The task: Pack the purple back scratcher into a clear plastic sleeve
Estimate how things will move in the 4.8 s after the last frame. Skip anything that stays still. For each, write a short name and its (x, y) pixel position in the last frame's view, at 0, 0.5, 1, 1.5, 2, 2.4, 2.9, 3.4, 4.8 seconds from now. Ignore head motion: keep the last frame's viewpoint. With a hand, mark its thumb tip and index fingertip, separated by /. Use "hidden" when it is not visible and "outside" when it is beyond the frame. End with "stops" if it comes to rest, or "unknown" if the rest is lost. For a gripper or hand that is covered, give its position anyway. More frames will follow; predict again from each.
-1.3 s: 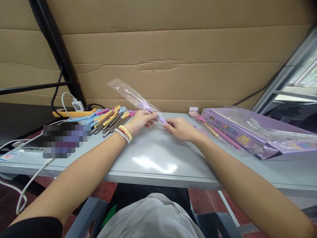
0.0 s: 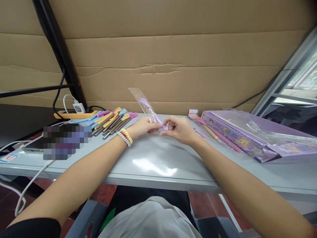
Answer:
purple back scratcher: (154, 114) (152, 105) (154, 104) (150, 107) (149, 107) (152, 109) (152, 108) (155, 108) (156, 122)
clear plastic sleeve: (147, 108) (143, 93) (148, 90) (141, 96) (140, 95) (145, 96) (147, 103) (150, 102) (154, 116)
left hand: (164, 124)/(160, 130) (162, 118)/(161, 121) (161, 119)/(161, 116) (162, 119)/(160, 118) (160, 113)/(159, 117) (163, 119)/(161, 123) (166, 121)/(163, 125) (164, 126)/(161, 127) (162, 118)/(157, 124)
right hand: (159, 134)/(164, 128) (166, 130)/(162, 125) (166, 130)/(160, 124) (165, 130)/(158, 122) (165, 130)/(159, 124) (164, 132)/(159, 124) (167, 126)/(162, 125) (163, 130)/(163, 123) (165, 133)/(161, 136)

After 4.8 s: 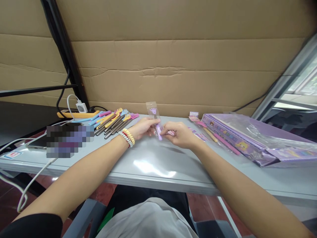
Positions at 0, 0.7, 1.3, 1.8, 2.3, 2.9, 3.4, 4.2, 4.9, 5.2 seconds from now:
purple back scratcher: (157, 123) (153, 113) (151, 108) (151, 106) (153, 106) (151, 105) (146, 103) (148, 104) (158, 103) (159, 105)
clear plastic sleeve: (155, 118) (149, 104) (148, 104) (147, 100) (150, 100) (147, 98) (142, 100) (145, 102) (156, 94) (157, 96)
left hand: (163, 120)/(158, 125) (161, 114)/(158, 116) (162, 115)/(159, 117) (163, 117)/(160, 116) (167, 122)/(161, 117) (167, 124)/(161, 116) (161, 120)/(156, 115) (159, 118)/(156, 114) (165, 125)/(164, 111) (166, 125)/(166, 114)
right hand: (166, 134)/(162, 137) (161, 136)/(159, 123) (164, 132)/(160, 119) (164, 130)/(163, 116) (162, 132)/(163, 116) (163, 130)/(162, 118) (164, 129)/(160, 119) (161, 137)/(159, 137) (163, 129)/(163, 130) (163, 129)/(165, 131)

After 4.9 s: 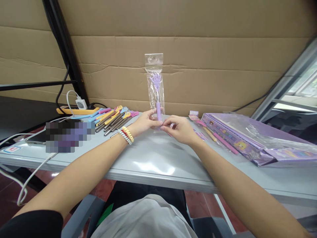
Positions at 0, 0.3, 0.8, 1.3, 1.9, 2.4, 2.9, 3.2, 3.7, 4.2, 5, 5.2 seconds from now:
purple back scratcher: (158, 100) (159, 103) (162, 104) (170, 105) (180, 111) (183, 113) (182, 116) (180, 116) (173, 116) (171, 117) stops
clear plastic sleeve: (157, 92) (158, 94) (161, 93) (173, 97) (187, 98) (199, 94) (196, 100) (189, 102) (176, 107) (174, 109) (173, 110) (172, 110)
left hand: (165, 123)/(164, 109) (166, 123)/(166, 112) (164, 128)/(167, 119) (165, 128)/(168, 122) (166, 131)/(170, 126) (163, 128)/(164, 123) (161, 131)/(165, 127) (161, 131)/(161, 133) (161, 134)/(156, 137) (161, 136)/(156, 139) (143, 130)/(141, 130) (145, 131)/(142, 131)
right hand: (162, 128)/(163, 129) (163, 127)/(165, 129) (163, 127)/(168, 120) (160, 128)/(164, 135) (160, 132)/(161, 135) (160, 132)/(164, 137) (160, 135)/(163, 136) (161, 135)/(164, 136) (161, 135)/(164, 137) (161, 138)/(163, 138) stops

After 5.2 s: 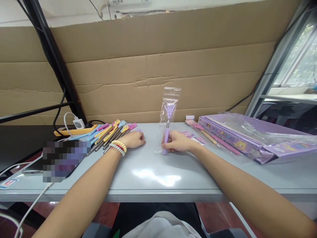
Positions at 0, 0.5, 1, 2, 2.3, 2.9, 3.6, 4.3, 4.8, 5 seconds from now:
purple back scratcher: (168, 127) (168, 126) (167, 126) (167, 126) (169, 124) (173, 121) (160, 131) (160, 133) stops
clear plastic sleeve: (168, 119) (168, 119) (168, 119) (168, 118) (170, 116) (178, 112) (164, 126) (163, 128) stops
left hand: (145, 142)/(142, 143) (145, 142)/(142, 143) (145, 142)/(142, 143) (147, 142)/(143, 143) (159, 136)/(157, 141) (167, 141)/(165, 144) (155, 144)/(146, 144) (154, 144)/(145, 145) (152, 146)/(142, 146) (152, 146)/(143, 147)
right hand: (162, 148)/(164, 148) (163, 148)/(164, 147) (163, 148)/(164, 147) (162, 148)/(163, 146) (160, 145)/(162, 141) (161, 133)/(165, 141) (187, 136)/(185, 135) (183, 137)/(185, 133) (182, 138)/(186, 134) (183, 135)/(186, 131)

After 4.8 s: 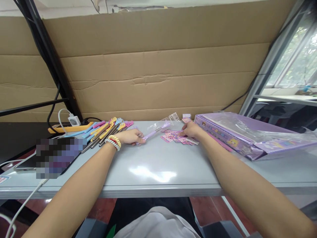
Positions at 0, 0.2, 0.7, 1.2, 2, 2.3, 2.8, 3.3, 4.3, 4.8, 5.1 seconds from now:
small pink label card: hidden hidden (178, 131) (173, 122) (184, 117) (174, 123) (182, 120) (183, 117) (186, 118) stops
right hand: (178, 135)/(182, 132) (179, 133)/(183, 129) (180, 129)/(182, 128) (174, 123)/(179, 123) (183, 122)/(185, 123) (176, 127)/(179, 128) (181, 124)/(183, 125) (183, 123)/(187, 123) stops

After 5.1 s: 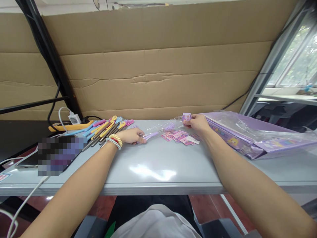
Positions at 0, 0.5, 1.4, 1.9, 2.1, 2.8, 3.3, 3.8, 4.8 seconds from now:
small pink label card: (186, 118) (185, 118) (183, 120) (185, 118) (187, 117) (182, 120) stops
right hand: (183, 123)/(185, 121) (185, 121)/(183, 120) (183, 121)/(187, 120) (186, 118)/(185, 116) (187, 118)/(187, 117) (182, 117)/(184, 115) (183, 124)/(182, 120) (183, 122)/(179, 120) (179, 123)/(178, 123)

